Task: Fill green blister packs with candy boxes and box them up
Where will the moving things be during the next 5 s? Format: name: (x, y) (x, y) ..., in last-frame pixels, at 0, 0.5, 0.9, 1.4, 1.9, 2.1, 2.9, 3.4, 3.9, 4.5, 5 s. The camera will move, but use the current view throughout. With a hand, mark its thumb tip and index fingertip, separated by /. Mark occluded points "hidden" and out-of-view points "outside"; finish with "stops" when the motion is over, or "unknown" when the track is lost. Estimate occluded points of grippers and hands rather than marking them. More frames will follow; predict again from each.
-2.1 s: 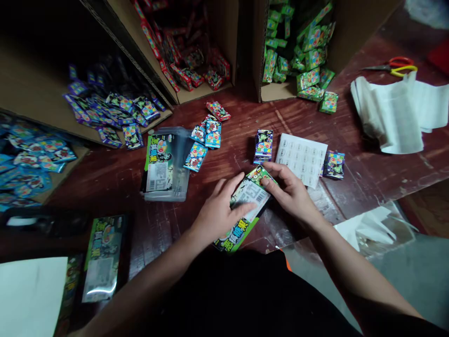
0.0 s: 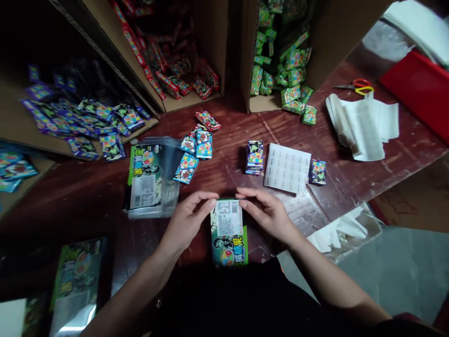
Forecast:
green blister pack: (229, 232) (227, 241) (228, 237) (231, 228) (235, 225) (233, 221) (242, 229) (242, 229) (242, 229) (242, 229) (230, 233)
white sticker sheet: (288, 169) (288, 169) (288, 169) (288, 169) (288, 169) (288, 169) (301, 202) (291, 208) (291, 207) (291, 208) (282, 211)
left hand: (215, 201)/(216, 195) (218, 202)/(218, 203) (219, 211)/(219, 202) (220, 195)/(219, 198) (220, 204)/(220, 203) (221, 195)/(218, 196) (301, 183)/(298, 184) (285, 183)/(278, 188) (282, 186)/(278, 184) (280, 185)/(274, 188) (233, 199)/(229, 184)
right hand: (243, 205)/(238, 192) (233, 205)/(235, 203) (241, 207)/(238, 206) (241, 199)/(240, 199) (242, 205)/(240, 204) (270, 178)/(268, 159) (325, 190)/(323, 188) (319, 190)/(309, 196) (318, 193)/(316, 194) (319, 187)/(318, 171) (313, 195)/(327, 160)

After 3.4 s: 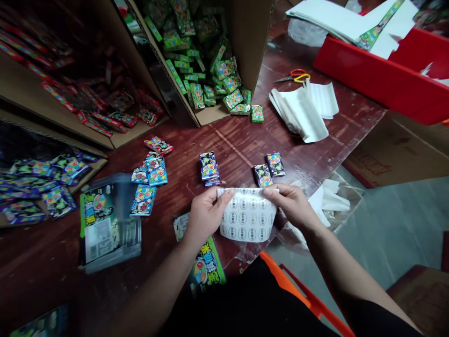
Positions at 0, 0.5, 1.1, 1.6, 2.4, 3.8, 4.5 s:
green blister pack: (200, 255) (200, 255) (200, 255) (190, 260) (164, 289) (183, 276) (171, 290)
white sticker sheet: (248, 214) (244, 215) (247, 216) (238, 219) stops
left hand: (232, 193)/(232, 197) (230, 197)/(230, 194) (232, 194)/(232, 197) (191, 222)/(186, 208) (161, 251)/(159, 239) (163, 267)/(160, 248) (144, 272)/(146, 271)
right hand: (265, 190)/(263, 197) (262, 194)/(267, 194) (267, 186)/(263, 170) (254, 199)/(257, 162) (170, 242)/(136, 218) (188, 246)/(183, 211) (159, 264)/(163, 203)

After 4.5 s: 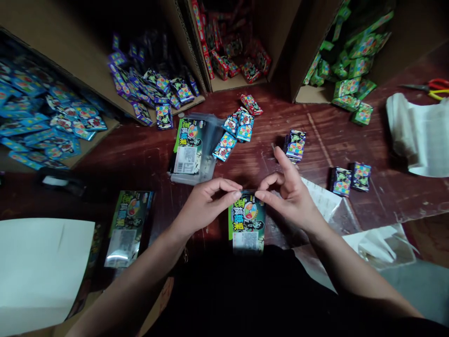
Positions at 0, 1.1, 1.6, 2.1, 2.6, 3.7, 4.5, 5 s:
green blister pack: (247, 221) (245, 223) (108, 232) (126, 221) stops
green blister pack: (188, 147) (188, 147) (186, 153) (182, 164) (222, 207) (260, 196) stops
blue candy box: (224, 147) (224, 147) (224, 147) (224, 147) (224, 147) (224, 147) (245, 200) (261, 196)
purple candy box: (295, 143) (295, 143) (295, 143) (295, 143) (295, 143) (295, 143) (266, 200) (282, 200)
left hand: (239, 195)/(238, 196) (242, 197)/(242, 195) (110, 183)/(118, 184) unknown
right hand: (260, 196)/(278, 149) (251, 195)/(250, 186) (189, 186)/(185, 147) (194, 211)/(179, 197) (230, 183)/(230, 169) (293, 167)/(309, 128) (264, 216)/(259, 172) (269, 219)/(272, 179)

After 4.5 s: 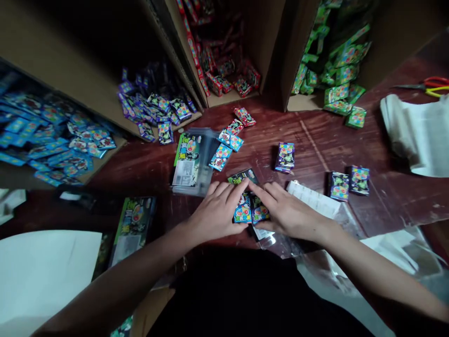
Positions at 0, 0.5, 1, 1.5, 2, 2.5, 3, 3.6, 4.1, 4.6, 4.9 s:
green blister pack: (253, 202) (253, 202) (230, 212) (205, 226) (207, 225) (212, 223) (215, 218) (217, 212) stops
blue candy box: (242, 209) (256, 204) (282, 194) (244, 212) (241, 220) hidden hidden hidden hidden hidden hidden
purple candy box: (260, 209) (276, 208) (302, 208) (258, 214) (250, 220) (249, 211) (243, 214) hidden hidden hidden hidden
red candy box: (244, 116) (244, 116) (244, 116) (244, 116) (244, 116) (244, 116) (244, 116) (244, 116) (257, 121) (260, 205) (266, 181)
green candy box: (336, 94) (336, 94) (336, 94) (336, 94) (336, 94) (336, 94) (336, 94) (336, 94) (316, 143) (288, 210) (285, 218)
left hand: (245, 223)/(248, 181) (239, 222)/(254, 169) (237, 232)/(243, 201) (212, 241)/(208, 210) (213, 243)/(213, 209) (216, 240)/(215, 207) (219, 237)/(217, 204) (236, 151)/(233, 131) (261, 130)/(258, 107) (263, 214)/(263, 182) (280, 189)/(253, 177)
right hand: (258, 225)/(249, 182) (263, 228)/(261, 188) (284, 221)/(287, 199) (251, 232)/(243, 215) (247, 241)/(234, 213) (254, 225)/(237, 203) (246, 235)/(234, 204) (286, 151)/(286, 130) (325, 93)/(345, 84) (296, 197)/(286, 191) (297, 212)/(295, 203)

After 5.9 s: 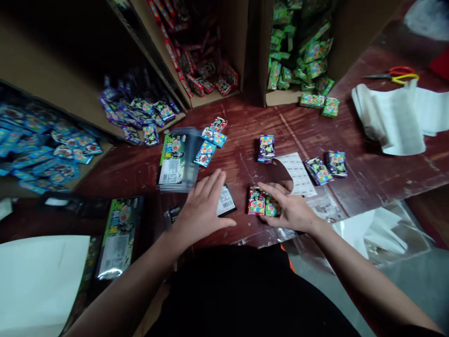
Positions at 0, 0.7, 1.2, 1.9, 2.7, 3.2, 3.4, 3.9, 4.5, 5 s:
green blister pack: (206, 208) (205, 217) (204, 217) (207, 199) (224, 213) (226, 210) (226, 211) (227, 208) (249, 191) (249, 191)
white sticker sheet: (293, 175) (293, 175) (293, 175) (293, 175) (293, 175) (293, 175) (293, 175) (293, 175) (288, 177) (298, 184)
red candy box: (256, 200) (228, 211) hidden hidden hidden hidden hidden hidden hidden hidden
green candy box: (272, 205) (239, 210) (235, 209) (225, 179) hidden hidden hidden hidden hidden hidden
left hand: (234, 222)/(228, 175) (205, 234)/(209, 202) (204, 231)/(208, 199) (214, 214)/(196, 181) (217, 194)/(211, 183) (217, 181)/(219, 183) (220, 179)/(220, 181) (222, 181)/(221, 179) (291, 173)/(305, 139) (287, 177)/(287, 150)
right hand: (263, 216)/(258, 183) (240, 238)/(230, 191) (241, 225)/(225, 196) (231, 208)/(227, 166) (236, 189)/(235, 179) (234, 185)/(234, 184) (234, 177)/(238, 181) (267, 177)/(264, 171) (300, 180)/(308, 167) (307, 172)/(305, 172)

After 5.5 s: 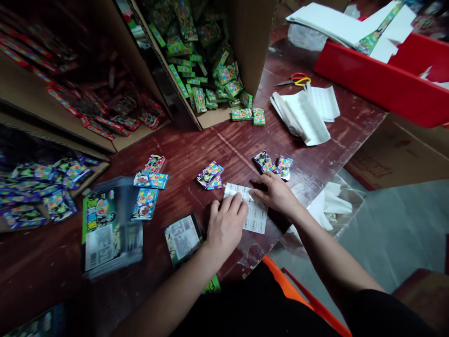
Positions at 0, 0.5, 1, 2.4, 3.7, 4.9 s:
green blister pack: (191, 251) (191, 251) (170, 295) (98, 270) outside outside
white sticker sheet: (248, 208) (247, 212) (231, 237) stops
left hand: (243, 214)/(251, 204) (245, 218)/(248, 201) (206, 222)/(207, 206) (87, 281)/(71, 257) (152, 274)/(153, 259) (169, 279)/(170, 271)
right hand: (252, 191)/(251, 184) (251, 188)/(251, 188) (237, 209)/(236, 180) (181, 248)/(194, 199) (178, 265)/(184, 212) (176, 273)/(172, 271)

